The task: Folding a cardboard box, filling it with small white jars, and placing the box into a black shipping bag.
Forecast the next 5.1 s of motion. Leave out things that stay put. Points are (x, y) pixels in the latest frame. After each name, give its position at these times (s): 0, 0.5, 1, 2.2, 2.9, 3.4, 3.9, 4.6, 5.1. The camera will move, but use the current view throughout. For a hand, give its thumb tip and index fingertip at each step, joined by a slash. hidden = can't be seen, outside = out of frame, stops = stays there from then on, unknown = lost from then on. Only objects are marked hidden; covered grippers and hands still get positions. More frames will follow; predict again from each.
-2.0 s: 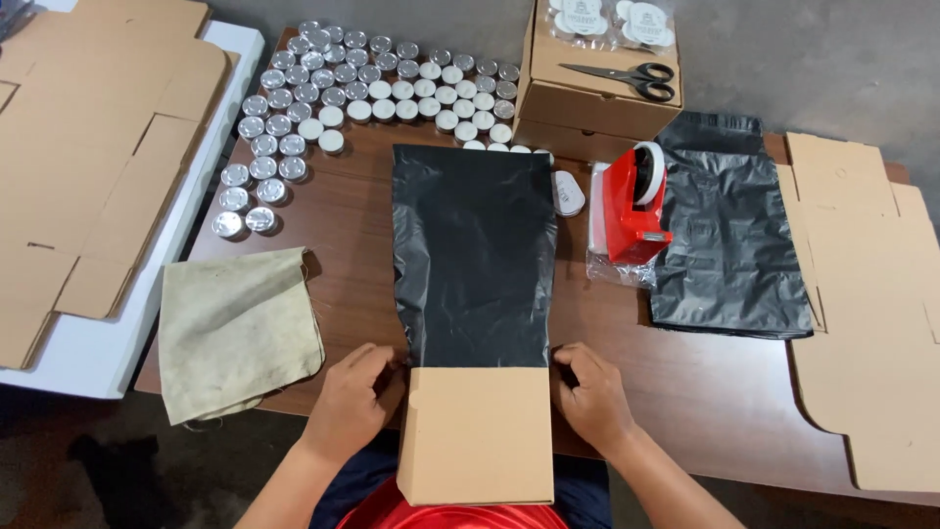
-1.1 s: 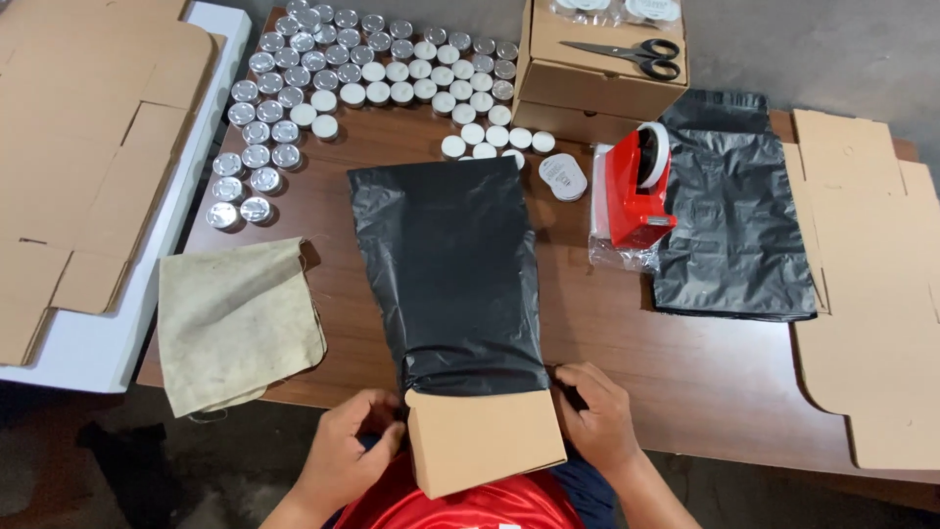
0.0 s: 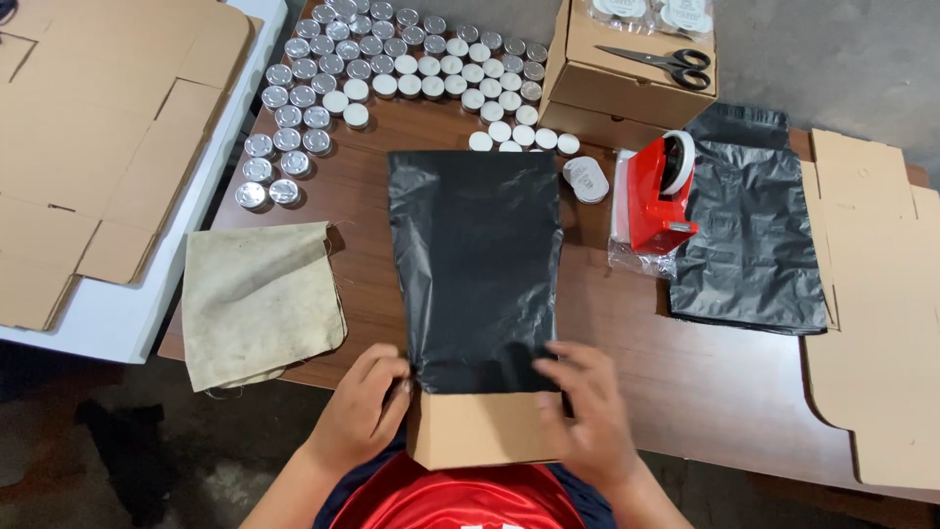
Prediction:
black plastic shipping bag: (477, 270) (475, 269) (483, 347) (498, 309) (503, 301) (498, 307) (498, 309) (501, 311) (500, 303)
left hand: (407, 384)/(410, 379) (406, 393)/(414, 384) (400, 473)/(407, 482) (415, 383)/(393, 395) (391, 393)/(401, 395) (399, 402)/(384, 403) (370, 430)/(403, 394) (412, 415)/(416, 412) (405, 402)/(417, 396)
right hand: (543, 399)/(538, 365) (556, 382)/(554, 381) (567, 469)/(575, 484) (555, 437)/(575, 443) (563, 403)/(564, 404) (566, 441)/(573, 403) (592, 449)/(578, 421) (573, 437)/(567, 433) (596, 449)/(579, 423)

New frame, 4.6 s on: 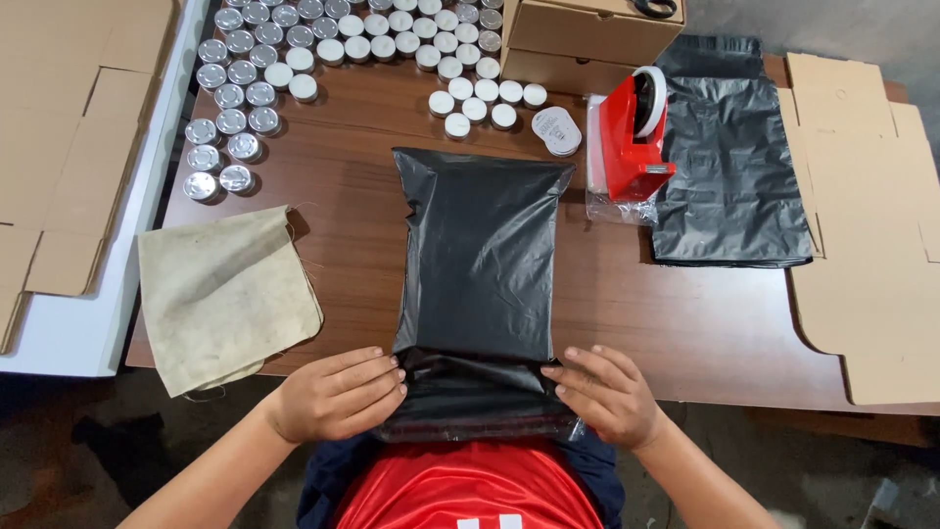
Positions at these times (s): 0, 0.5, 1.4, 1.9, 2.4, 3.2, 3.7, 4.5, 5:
black plastic shipping bag: (479, 279) (476, 270) (480, 258) stops
left hand: (399, 396)/(402, 392) (389, 384)/(401, 376) (384, 317)/(382, 336) (519, 384)/(510, 329) (525, 382)/(510, 321) (529, 388)/(509, 320) (528, 387)/(510, 320) (505, 380)/(511, 334) (503, 385)/(511, 333)
right hand: (565, 396)/(559, 393) (588, 405)/(569, 382) (592, 328)/(587, 359) (587, 329)/(602, 363) (678, 233)/(662, 224) (680, 147)/(667, 157) (651, 193)/(641, 196) (528, 310)/(534, 322) (499, 309)/(523, 316)

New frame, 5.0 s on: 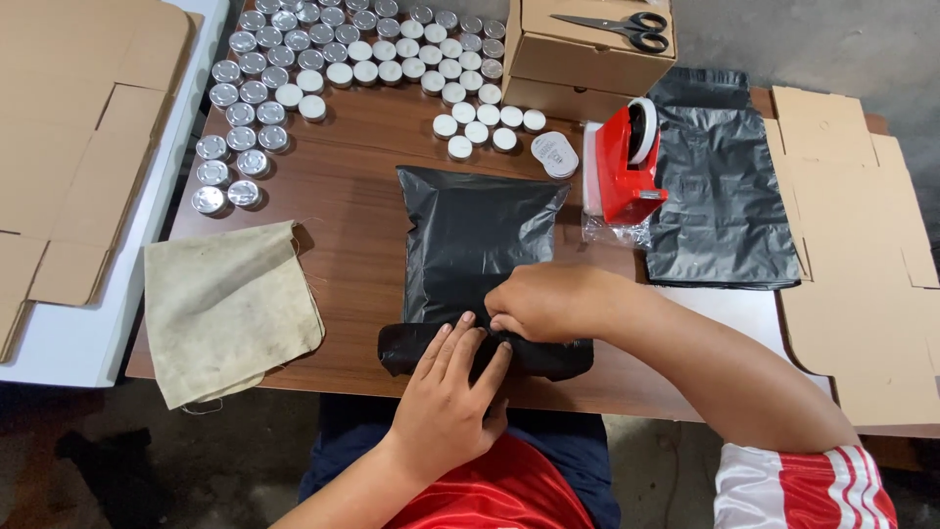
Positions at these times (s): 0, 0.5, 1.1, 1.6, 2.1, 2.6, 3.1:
black plastic shipping bag: (479, 269) (478, 269) (480, 269) (480, 279) (477, 310) (484, 308) (494, 271)
left hand: (500, 399)/(508, 348) (500, 399)/(508, 347) (474, 402)/(460, 363) (437, 383)/(417, 307) (414, 407)/(408, 334) (435, 415)/(419, 325) (420, 277)/(405, 238)
right hand: (496, 324)/(520, 331) (495, 320)/(524, 313) (592, 290)/(599, 277) (527, 390)/(538, 317) (542, 416)/(551, 342) (530, 403)/(542, 312) (580, 318)/(590, 274)

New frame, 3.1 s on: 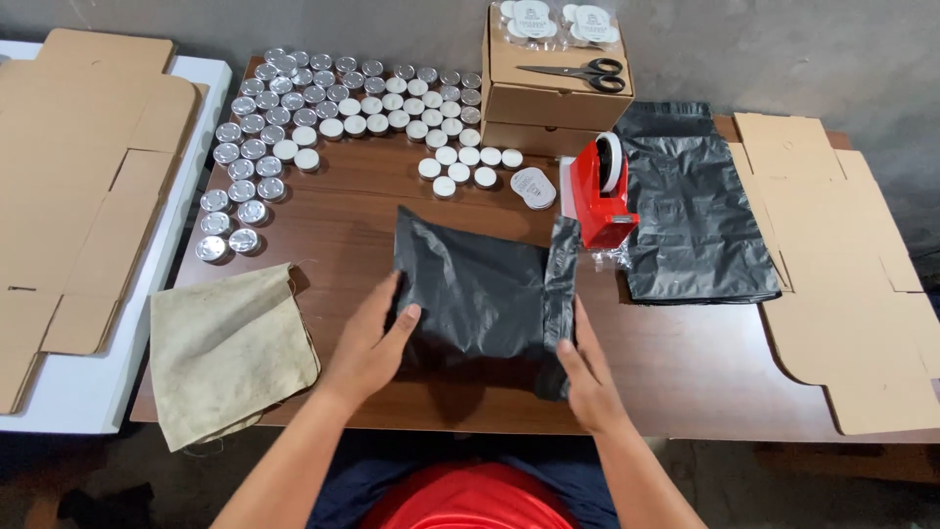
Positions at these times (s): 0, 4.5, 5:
black plastic shipping bag: (482, 298) (465, 274) (465, 274)
left hand: (411, 307)/(397, 272) (462, 419)/(446, 430) (461, 418)/(446, 429)
right hand: (568, 339)/(576, 296) (893, 442)/(904, 445) unknown

